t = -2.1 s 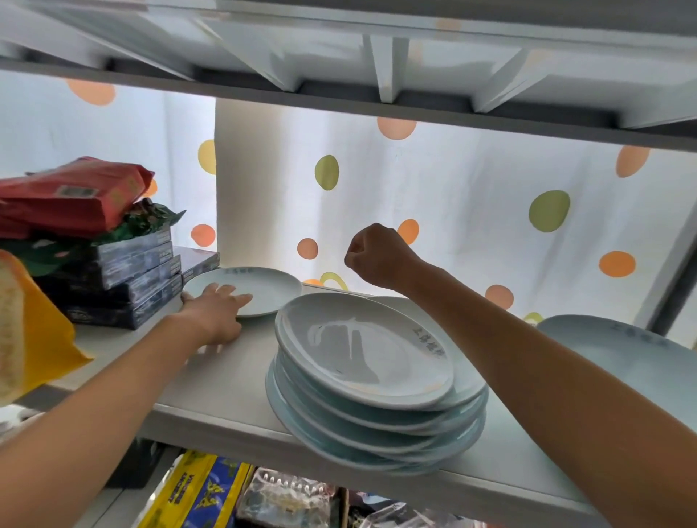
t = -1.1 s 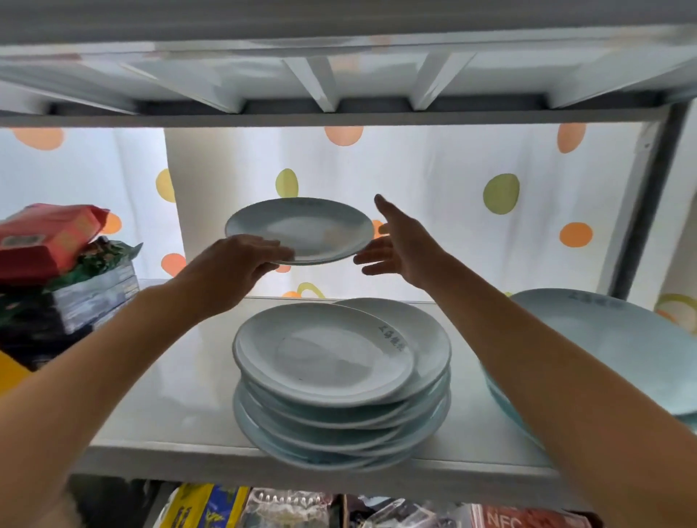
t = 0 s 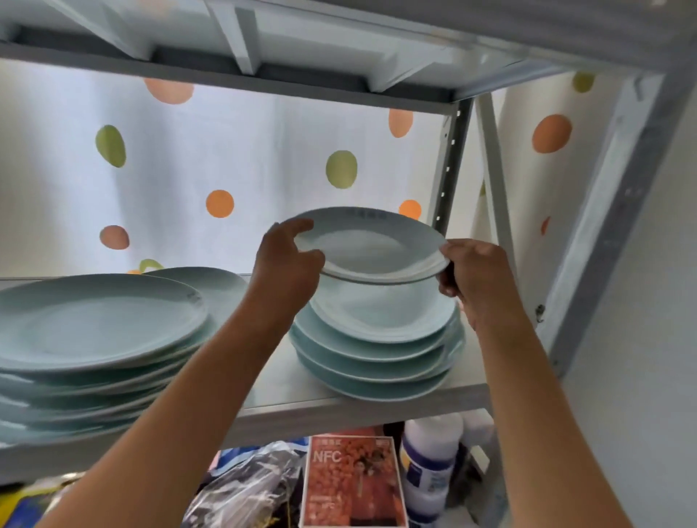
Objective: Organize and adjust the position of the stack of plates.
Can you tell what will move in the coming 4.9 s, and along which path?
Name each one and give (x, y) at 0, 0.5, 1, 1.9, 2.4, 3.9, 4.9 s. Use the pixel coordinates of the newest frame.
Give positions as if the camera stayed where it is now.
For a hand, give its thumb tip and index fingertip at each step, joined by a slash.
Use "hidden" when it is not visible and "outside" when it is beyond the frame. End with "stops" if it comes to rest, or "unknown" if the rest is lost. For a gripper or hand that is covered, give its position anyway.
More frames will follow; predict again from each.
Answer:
single pale blue plate: (370, 245) (374, 291) (365, 301) (386, 306) stops
taller stack of pale plates: (98, 348) (98, 348) (98, 348) (98, 348) (98, 348) (131, 347) (128, 347)
left hand: (312, 257)/(312, 219) (303, 304)/(324, 274) (321, 304)/(326, 289) (225, 235)/(234, 215) (15, 270)/(35, 274) outside outside/(2, 303)
right hand: (441, 250)/(435, 257) (444, 298)/(454, 315) (435, 300)/(444, 316) (274, 251)/(264, 258) (204, 264)/(207, 249) (236, 275)/(219, 283) (242, 285)/(210, 286)

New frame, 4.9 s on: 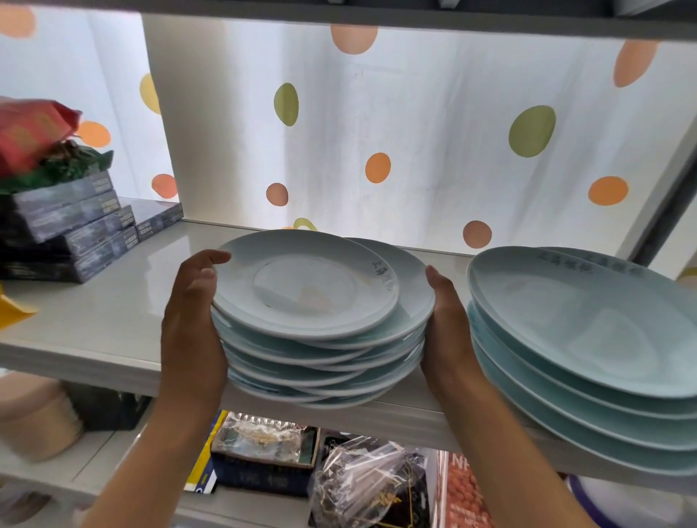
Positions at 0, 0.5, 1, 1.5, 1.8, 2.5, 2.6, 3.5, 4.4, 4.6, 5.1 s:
taller stack of pale plates: (319, 316) (323, 316) (335, 322) (332, 324) (327, 326) (326, 330) (326, 330) (320, 310) (331, 243) stops
left hand: (206, 277)/(229, 255) (216, 281)/(233, 254) (256, 302)/(282, 293) (261, 304)/(279, 288) (252, 314)/(269, 282) (245, 295)/(256, 266) (245, 297)/(248, 264) (253, 283)/(265, 251) (288, 227)/(294, 208) (286, 209)/(295, 210) (326, 200)/(348, 181)
right hand: (425, 267)/(391, 263) (427, 266)/(391, 261) (415, 272)/(386, 272) (415, 283)/(387, 285) (415, 282)/(395, 279) (398, 281)/(393, 267) (397, 283)/(394, 269) (377, 304)/(400, 265) (373, 246)/(364, 230) (370, 235)/(367, 236) (373, 176)/(387, 156)

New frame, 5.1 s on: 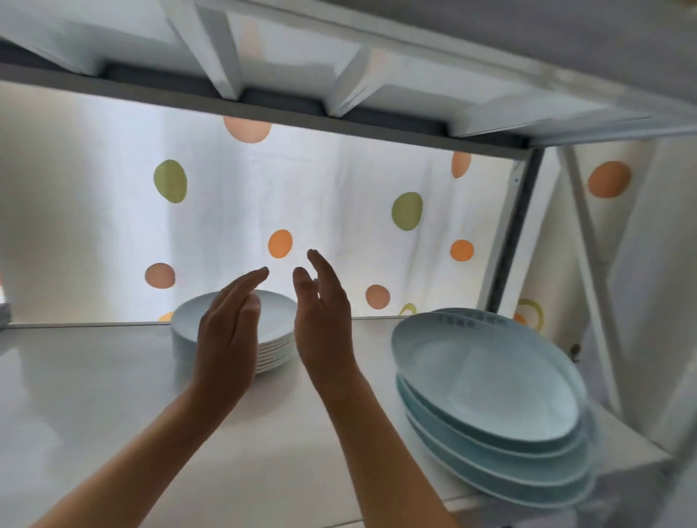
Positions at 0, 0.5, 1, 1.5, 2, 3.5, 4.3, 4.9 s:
single pale blue plate: (486, 376) (486, 376) (486, 376) (467, 368) (461, 366) (428, 333) (441, 344) (433, 347)
shorter stack of pale blue plates: (493, 405) (493, 405) (493, 405) (473, 391) (466, 389) (425, 358) (435, 364) (426, 366)
left hand: (246, 299)/(267, 274) (444, 364)/(447, 329) (475, 407)/(434, 354) (488, 409)/(421, 371) (475, 400)/(413, 373) (382, 332)/(372, 306) (393, 337)/(387, 315) (382, 334)/(375, 317)
right hand: (296, 271)/(304, 247) (527, 273)/(508, 270) (548, 309)/(528, 315) (521, 315)/(498, 323) (517, 317)/(495, 309) (502, 321)/(496, 319) (504, 322)/(489, 329) (492, 329)/(475, 331)

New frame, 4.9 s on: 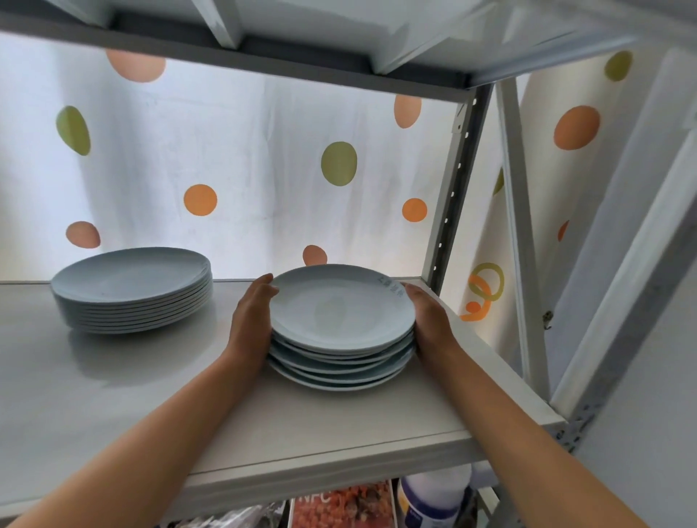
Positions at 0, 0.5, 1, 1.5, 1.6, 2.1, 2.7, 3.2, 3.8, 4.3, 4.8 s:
single pale blue plate: (341, 307) (339, 309) (340, 315) (342, 319) (343, 319) (340, 321) (343, 321) (340, 319) (365, 302) (399, 276) (399, 273)
shorter stack of pale blue plates: (341, 327) (339, 328) (340, 330) (342, 332) (342, 332) (339, 334) (343, 334) (342, 333) (363, 314) (398, 286) (399, 283)
left hand: (275, 292)/(278, 275) (277, 294)/(294, 285) (271, 290)/(288, 288) (279, 282)/(297, 291) (280, 281)/(300, 291) (279, 283)/(297, 292) (281, 309)/(291, 289) (290, 321)/(274, 311) (319, 308)/(324, 295) (361, 283)/(354, 269) (363, 280)/(360, 266)
right hand: (401, 289)/(383, 290) (404, 288)/(390, 285) (412, 284)/(384, 296) (411, 276)/(390, 286) (412, 277)/(391, 287) (393, 284)/(374, 293) (397, 289)/(380, 290) (388, 304)/(390, 284) (417, 315)/(426, 287) (445, 288)/(441, 270) (444, 279)/(448, 262)

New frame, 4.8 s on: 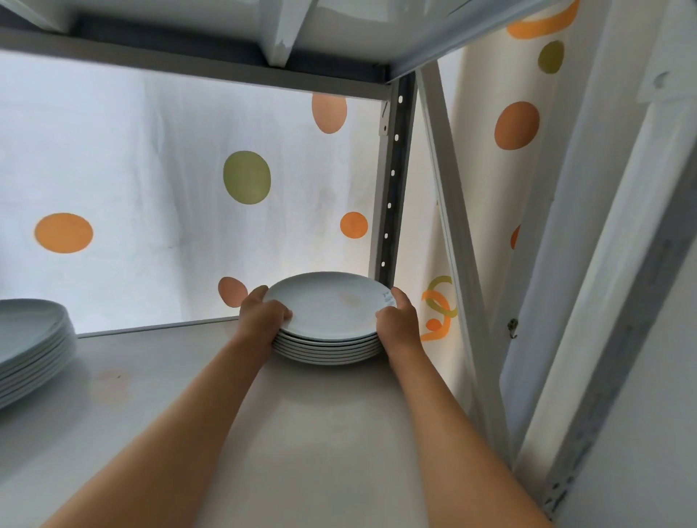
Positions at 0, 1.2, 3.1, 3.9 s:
taller stack of pale plates: (29, 348) (29, 348) (209, 328) (206, 326)
left hand: (286, 317)/(284, 299) outside (98, 333)/(123, 332) (92, 310)/(119, 317)
right hand: (384, 307)/(388, 286) (45, 339)/(69, 294) (245, 310)/(242, 340) (248, 322)/(239, 341)

